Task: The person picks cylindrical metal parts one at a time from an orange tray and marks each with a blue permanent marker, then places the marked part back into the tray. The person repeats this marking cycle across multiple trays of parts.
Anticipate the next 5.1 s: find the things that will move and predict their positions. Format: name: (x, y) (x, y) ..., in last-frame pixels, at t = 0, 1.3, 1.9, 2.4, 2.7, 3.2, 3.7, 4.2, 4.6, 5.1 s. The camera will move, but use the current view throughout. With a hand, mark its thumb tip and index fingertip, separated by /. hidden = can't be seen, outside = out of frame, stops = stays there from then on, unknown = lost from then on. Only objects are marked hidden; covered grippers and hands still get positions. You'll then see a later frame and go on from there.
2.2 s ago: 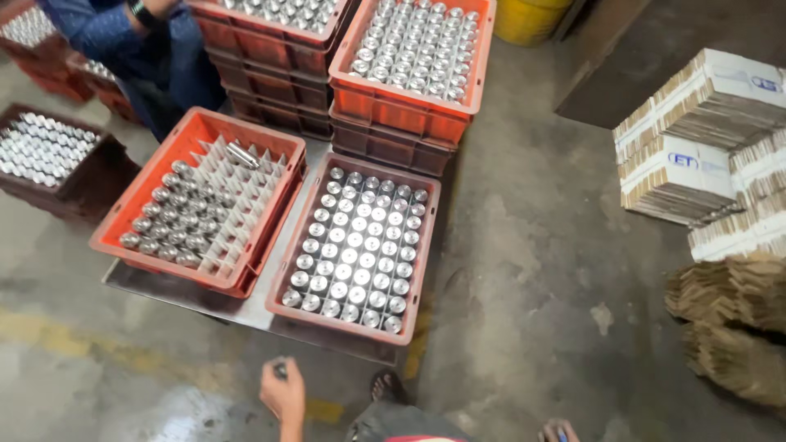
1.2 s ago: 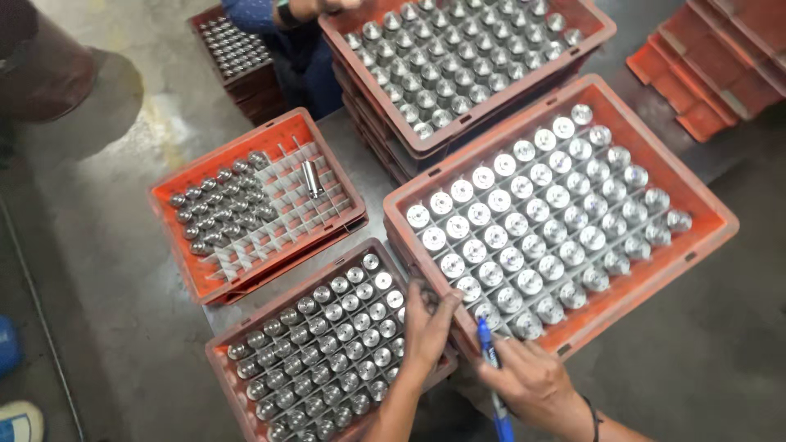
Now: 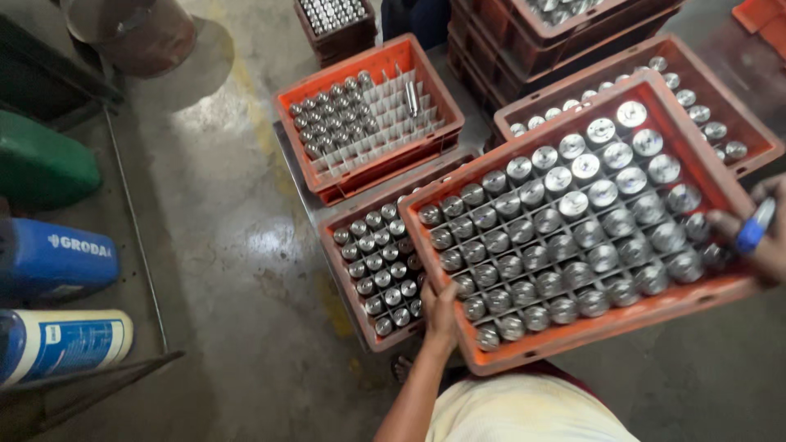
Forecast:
orange tray of metal cylinders: (577, 221) (434, 265) (431, 255) (432, 259) (426, 243) (422, 245) (412, 249) (402, 240) (408, 245) (417, 246)
blue permanent marker: (757, 226) (570, 257) (526, 271) (524, 300) (534, 282) (517, 270) (754, 189) hidden hidden hidden
left hand: (459, 275)/(448, 257) (359, 282)/(352, 274) (356, 261)/(345, 256) (345, 273)/(335, 270) (347, 277)/(336, 274) (341, 269)/(332, 259) (325, 278)/(318, 281) (334, 272)/(319, 270) (326, 282)/(309, 275) (336, 286)/(320, 277)
right hand: (686, 205)/(738, 191) (547, 242)/(558, 242) (500, 264)/(513, 251) (511, 289)/(519, 289) (523, 269)/(529, 273) (507, 263)/(516, 259) (672, 173)/(695, 166) outside outside (747, 62)/(770, 51)

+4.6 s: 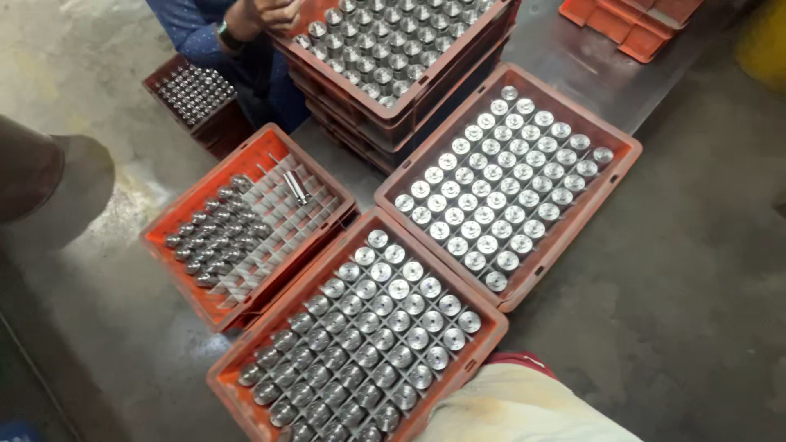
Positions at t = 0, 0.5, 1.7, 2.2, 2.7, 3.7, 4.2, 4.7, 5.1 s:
blue permanent marker: hidden hidden hidden (536, 282) (455, 336) stops
left hand: (283, 411)/(262, 407) (295, 415)/(274, 407) (296, 420)/(282, 415) (295, 417)/(283, 412) (292, 406)/(281, 400) (296, 408)/(289, 405) stops
right hand: (706, 137)/(728, 127) (607, 89)/(622, 77) unknown

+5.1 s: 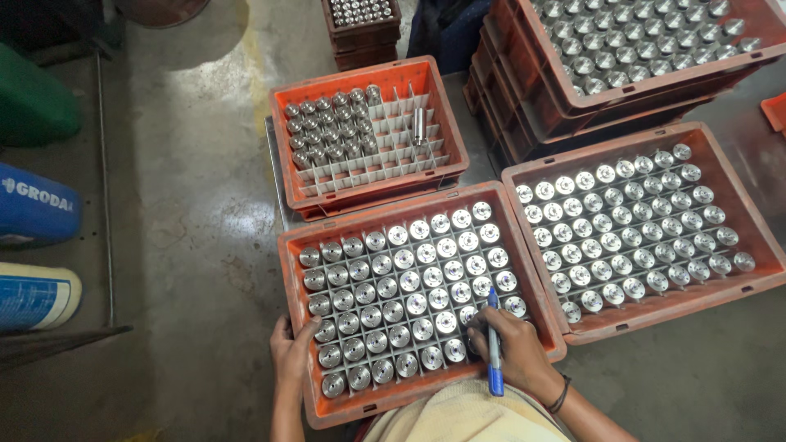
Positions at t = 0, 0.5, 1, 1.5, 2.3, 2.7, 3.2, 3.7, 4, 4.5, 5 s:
blue permanent marker: (494, 343) (496, 345) (497, 346) (503, 343) (505, 347) (503, 347) (505, 343) (504, 346) (512, 348) (464, 424) (448, 422)
steel cylindrical part: (333, 384) (333, 384) (333, 384) (333, 384) (333, 384) (336, 384) (337, 383) (274, 373) (355, 363) (365, 365) (363, 372)
left hand: (317, 319)/(308, 310) (316, 322)/(308, 315) (315, 323)/(307, 315) (327, 370)/(320, 357) (339, 389)/(333, 374) (336, 384)/(332, 366) (338, 377)/(339, 373) (235, 380)/(255, 355) (330, 353)/(351, 343) (339, 351)/(361, 339) (358, 354)/(360, 339)
right hand: (472, 332)/(479, 325) (473, 333)/(480, 328) (474, 333)/(479, 328) (480, 324)/(480, 312) (472, 334)/(474, 313) (471, 335)/(472, 315) (471, 331)/(473, 313) (474, 331)/(476, 314) (476, 334)/(474, 317) (425, 415)/(413, 395) (412, 413)/(402, 402)

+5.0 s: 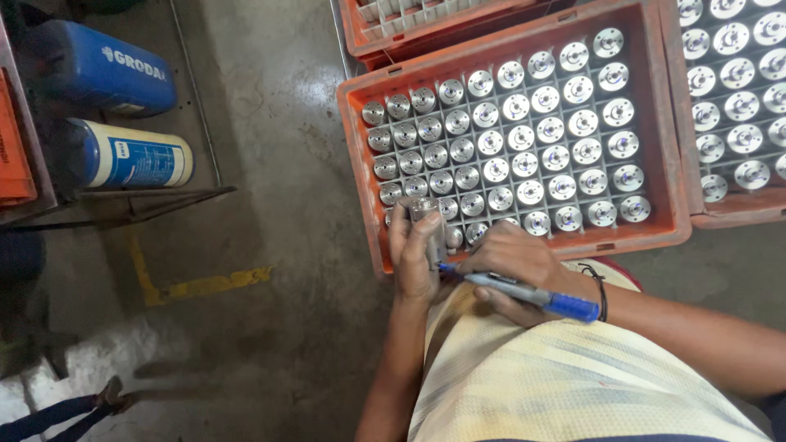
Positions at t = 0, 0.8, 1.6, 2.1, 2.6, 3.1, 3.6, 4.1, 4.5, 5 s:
blue permanent marker: (519, 291) (548, 266) (549, 248) (503, 304) (514, 295) (533, 270) (520, 297) (519, 300) (541, 276) (563, 269)
steel cylindrical part: (429, 233) (390, 258) (406, 251) stops
steel cylindrical part: (395, 217) (395, 217) (391, 225) (407, 229) (420, 233) (393, 226) hidden hidden hidden hidden
steel cylindrical part: (420, 213) (420, 213) (420, 213) (420, 213) (420, 213) (420, 213) (390, 224) (434, 227) (405, 224) hidden
left hand: (424, 216)/(427, 201) (398, 258)/(380, 246) (407, 239)/(382, 217) (381, 215)/(396, 201) (414, 225)/(414, 204) (402, 247)/(383, 223) (376, 221)/(392, 202) (431, 205)/(431, 190) (422, 222)/(405, 207) (442, 222)/(422, 204)
right hand: (479, 278)/(468, 266) (505, 254)/(495, 235) (511, 239)/(511, 210) (472, 287)/(461, 266) (480, 286)/(466, 264) (501, 264)/(490, 237) (492, 286)/(479, 262) (491, 283)/(481, 265) (505, 266)/(492, 243) (530, 258)/(519, 233)

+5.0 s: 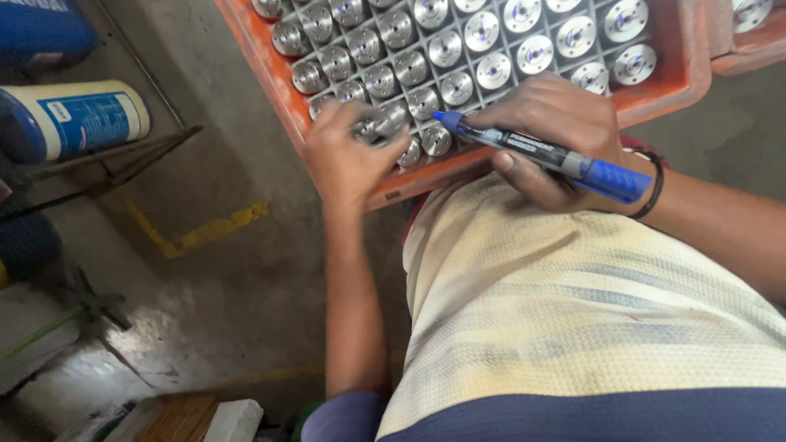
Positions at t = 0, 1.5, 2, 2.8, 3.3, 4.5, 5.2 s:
blue permanent marker: (542, 156) (578, 139) (536, 194) (612, 118) (622, 107) (547, 152) (559, 153)
steel cylindrical part: (422, 104) (416, 105) (432, 100) (396, 84) (321, 1) hidden hidden
steel cylindrical part: hidden hidden hidden hidden (466, 83) (436, 88) (409, 114)
left hand: (397, 122)/(369, 104) (429, 111)/(400, 95) (380, 74)/(433, 61) (320, 83)/(365, 54) (259, 9)/outside (396, 64)/(433, 54) (418, 110)/(396, 93)
right hand: (498, 151)/(482, 120) (535, 136)/(514, 102) (497, 181)/(480, 157) (568, 113)/(553, 80) (576, 97)/(563, 65) (506, 156)/(490, 125) (518, 152)/(504, 116)

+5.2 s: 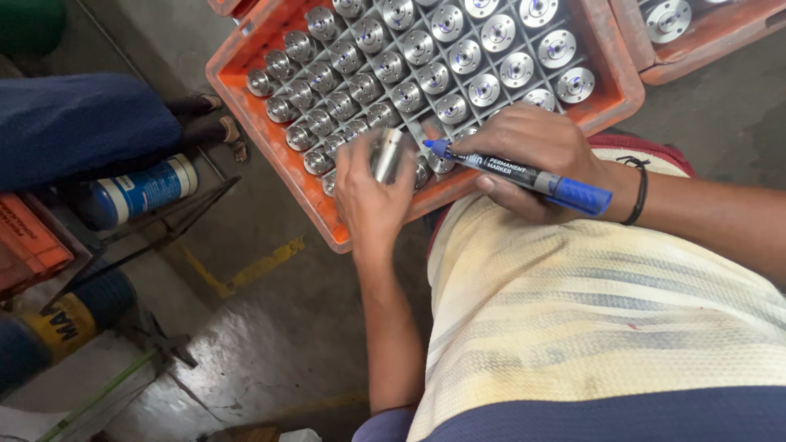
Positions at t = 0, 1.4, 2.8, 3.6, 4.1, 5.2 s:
blue permanent marker: (518, 176) (491, 196) (474, 214) (470, 186) (442, 221) (449, 192)
steel cylindrical part: (300, 138) (300, 138) (300, 138) (320, 156) (346, 166) (301, 169)
left hand: (401, 149)/(380, 136) (376, 129)/(385, 111) (365, 139)/(362, 117) (349, 152)/(317, 144) (329, 145)/(357, 123) (330, 164)/(295, 155)
right hand: (482, 179)/(462, 149) (459, 199)/(439, 175) (442, 205)/(422, 186) (441, 191)/(420, 165) (415, 218)/(390, 199) (424, 198)/(400, 175)

